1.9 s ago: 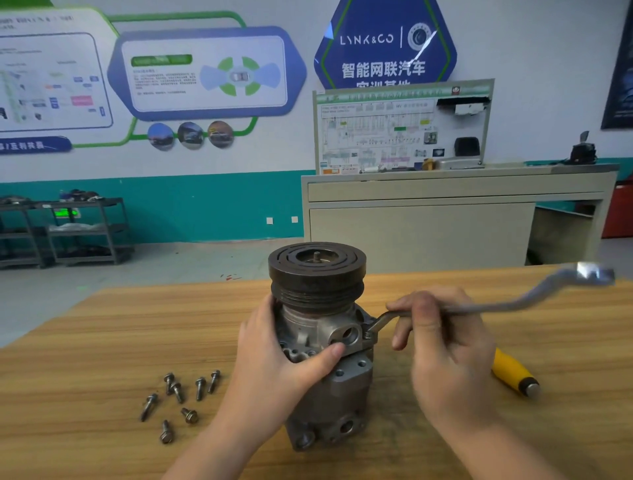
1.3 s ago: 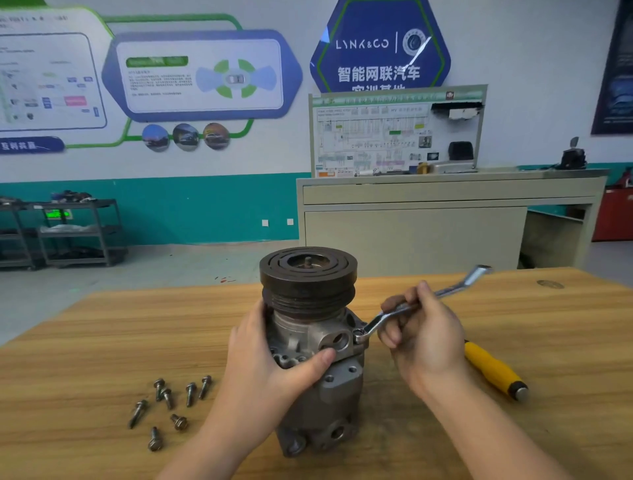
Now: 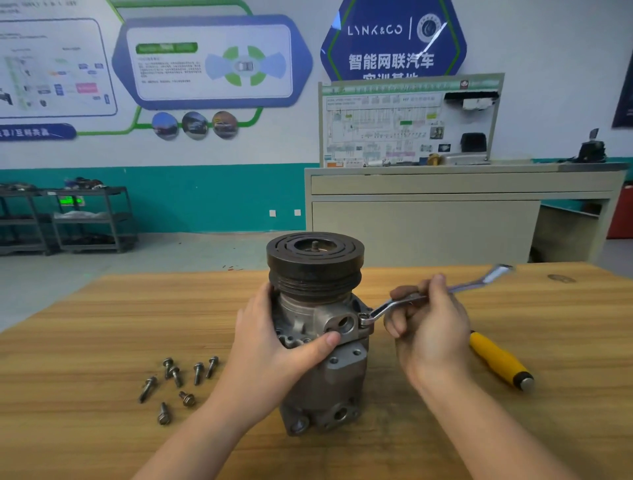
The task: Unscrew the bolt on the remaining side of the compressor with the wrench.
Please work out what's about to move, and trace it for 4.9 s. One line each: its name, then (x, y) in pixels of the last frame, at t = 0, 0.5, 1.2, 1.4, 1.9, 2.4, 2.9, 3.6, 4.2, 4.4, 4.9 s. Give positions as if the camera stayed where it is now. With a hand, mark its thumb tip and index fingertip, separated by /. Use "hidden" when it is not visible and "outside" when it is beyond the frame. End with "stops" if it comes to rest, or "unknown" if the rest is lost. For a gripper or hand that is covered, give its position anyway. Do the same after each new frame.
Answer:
silver offset ring wrench: (435, 293) (460, 281) (441, 293) (469, 292) (459, 299) (492, 282) (413, 378) (479, 327) (470, 316) (399, 284) (470, 289)
right hand: (438, 272)/(418, 287) (453, 257)/(432, 276) (427, 281)/(422, 288) (445, 271)/(430, 284) (442, 277)/(434, 282) (440, 269)/(437, 276) (358, 326)/(363, 326) (448, 296)/(430, 297) (437, 299)/(445, 290) (390, 273)/(389, 274) (422, 272)/(418, 280)

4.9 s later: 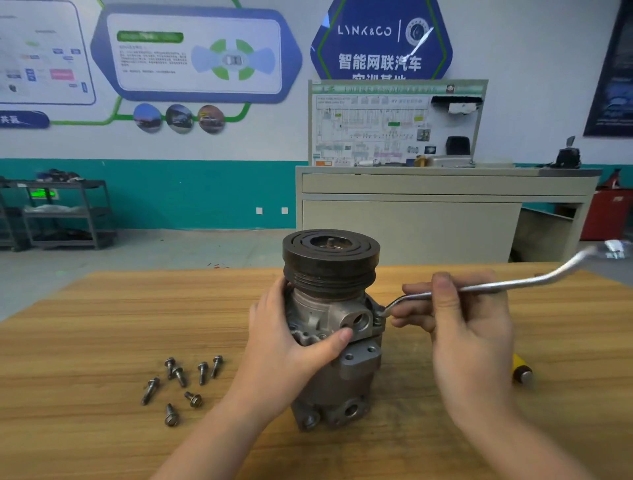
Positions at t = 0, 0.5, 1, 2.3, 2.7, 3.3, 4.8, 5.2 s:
silver offset ring wrench: (494, 286) (451, 294) (427, 295) (432, 315) (427, 319) (436, 317) (433, 320) (427, 323)
right hand: (447, 270)/(440, 278) (435, 283)/(435, 281) (383, 319)/(374, 305) (382, 322)/(366, 309) (379, 324)/(365, 318) (386, 319)/(369, 309) (377, 315)/(370, 308) (379, 317)/(370, 314)

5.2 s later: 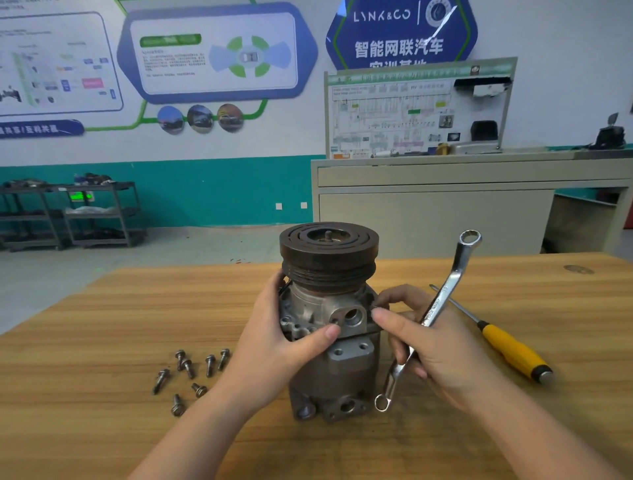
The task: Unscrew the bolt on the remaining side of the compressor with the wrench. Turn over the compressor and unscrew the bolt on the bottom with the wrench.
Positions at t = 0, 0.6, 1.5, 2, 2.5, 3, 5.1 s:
grey metal compressor with black pulley: (331, 322) (332, 323) (331, 323) (331, 324) (332, 323) (332, 306) (431, 235)
steel flange bolt: (374, 312) (375, 311) (374, 310) (376, 310) (378, 306) (376, 319) (182, 369)
left hand: (346, 335)/(307, 262) (345, 336)/(306, 263) (345, 336)/(307, 263) (345, 336)/(306, 263) (342, 336)/(305, 262) (402, 338)/(381, 348) (321, 251)/(363, 249)
right hand: (376, 313)/(369, 310) (382, 308)/(364, 307) (374, 304)/(368, 305) (378, 305)/(365, 301) (383, 302)/(375, 302) (407, 323)/(369, 322) (442, 261)/(451, 230)

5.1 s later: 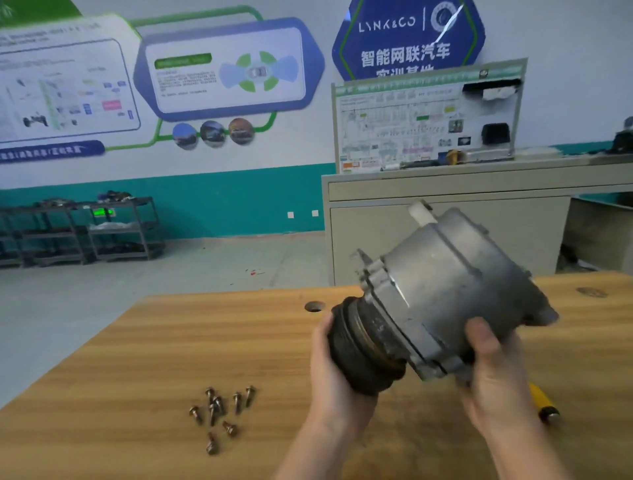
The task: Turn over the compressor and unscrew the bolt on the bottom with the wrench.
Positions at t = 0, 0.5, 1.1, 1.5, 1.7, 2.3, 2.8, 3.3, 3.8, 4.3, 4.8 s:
grey metal compressor with black pulley: (435, 302) (415, 333) (361, 343) (352, 347) (351, 343) (359, 341) (361, 342) (359, 339) (356, 329) (348, 334) (349, 334)
silver offset ring wrench: hidden hidden hidden (464, 385) (463, 347) (463, 275) (486, 290) (486, 294) (371, 254) (412, 345) (477, 229)
left hand: (336, 312)/(374, 308) (335, 345)/(370, 338) (368, 345)/(327, 280) (331, 329)/(268, 288) (342, 296)/(294, 267) (398, 301)/(369, 258) (413, 305)/(371, 261) (407, 323)/(375, 294) (387, 332)/(312, 278) (353, 318)/(305, 291) (383, 362)/(306, 293)
right hand: (446, 324)/(455, 289) (437, 341)/(440, 306) (391, 370)/(390, 315) (453, 384)/(478, 399) (453, 329)/(451, 349) (442, 258)/(453, 254) (456, 263)/(464, 269) (459, 277)/(472, 270) (359, 249)/(370, 254) (367, 307)/(376, 334) (461, 215)/(463, 212)

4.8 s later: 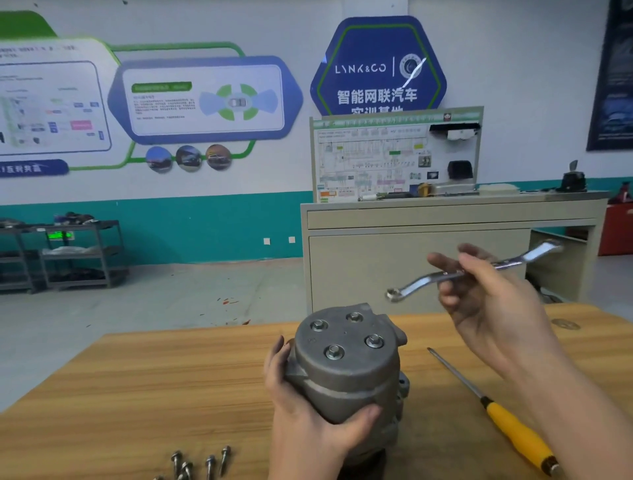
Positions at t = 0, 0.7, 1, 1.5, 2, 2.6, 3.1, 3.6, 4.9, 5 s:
grey metal compressor with black pulley: (349, 390) (342, 391) (351, 392) (347, 380) (339, 381) (355, 381) (353, 374) (351, 385) (350, 392) (350, 391)
silver offset ring wrench: (475, 270) (466, 372) (496, 358) (374, 288) (479, 334) (499, 381) (330, 298) (333, 288) (486, 394) (495, 367)
left hand: (389, 423)/(297, 339) (395, 413)/(307, 344) (385, 429)/(303, 345) (365, 415)/(294, 339) (376, 418)/(303, 350) (388, 435)/(314, 341) (383, 425)/(309, 339) (387, 434)/(309, 349) (382, 427)/(309, 347) (382, 427)/(306, 345)
right hand: (458, 255)/(460, 252) (413, 308)/(405, 348) (454, 301)/(432, 324) (351, 266)/(366, 273) (438, 287)/(422, 312) (475, 320)/(475, 322) (304, 296)/(328, 301) (306, 280)/(336, 288) (429, 327)/(447, 364) (441, 321)/(444, 351)

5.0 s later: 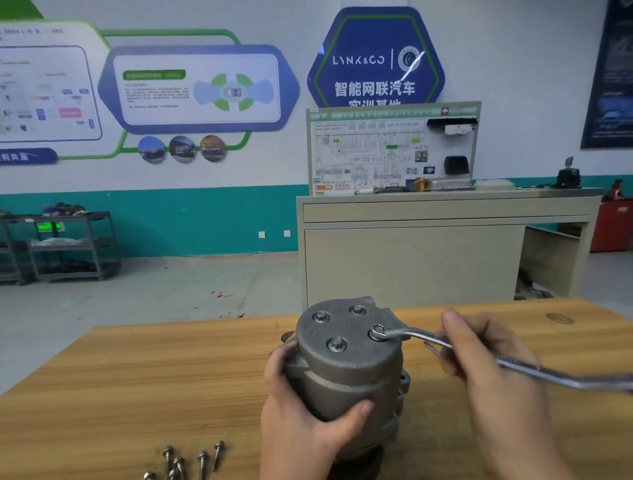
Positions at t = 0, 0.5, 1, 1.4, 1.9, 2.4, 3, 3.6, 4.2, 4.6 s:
grey metal compressor with black pulley: (349, 385) (346, 390) (351, 383) (347, 390) (350, 380) (346, 395) (350, 397) (347, 399) (348, 402) (352, 396)
silver offset ring wrench: (500, 361) (294, 294) (443, 300) (295, 303) (501, 343) (292, 313) (376, 285) (508, 365) (299, 358) (396, 284)
left hand: (382, 422)/(304, 338) (374, 426)/(280, 333) (380, 424)/(288, 331) (374, 424)/(284, 331) (372, 430)/(288, 336) (370, 413)/(285, 333) (377, 413)/(285, 334) (372, 412)/(282, 334) (381, 417)/(277, 335) (377, 416)/(285, 332)
right hand: (444, 314)/(446, 344) (297, 294)/(304, 296) (430, 288)/(430, 305) (278, 304)/(294, 302) (456, 332)/(429, 335) (292, 319)/(299, 313) (371, 285)/(372, 295) (443, 317)/(413, 345) (303, 356)/(310, 343) (386, 263)/(389, 292)

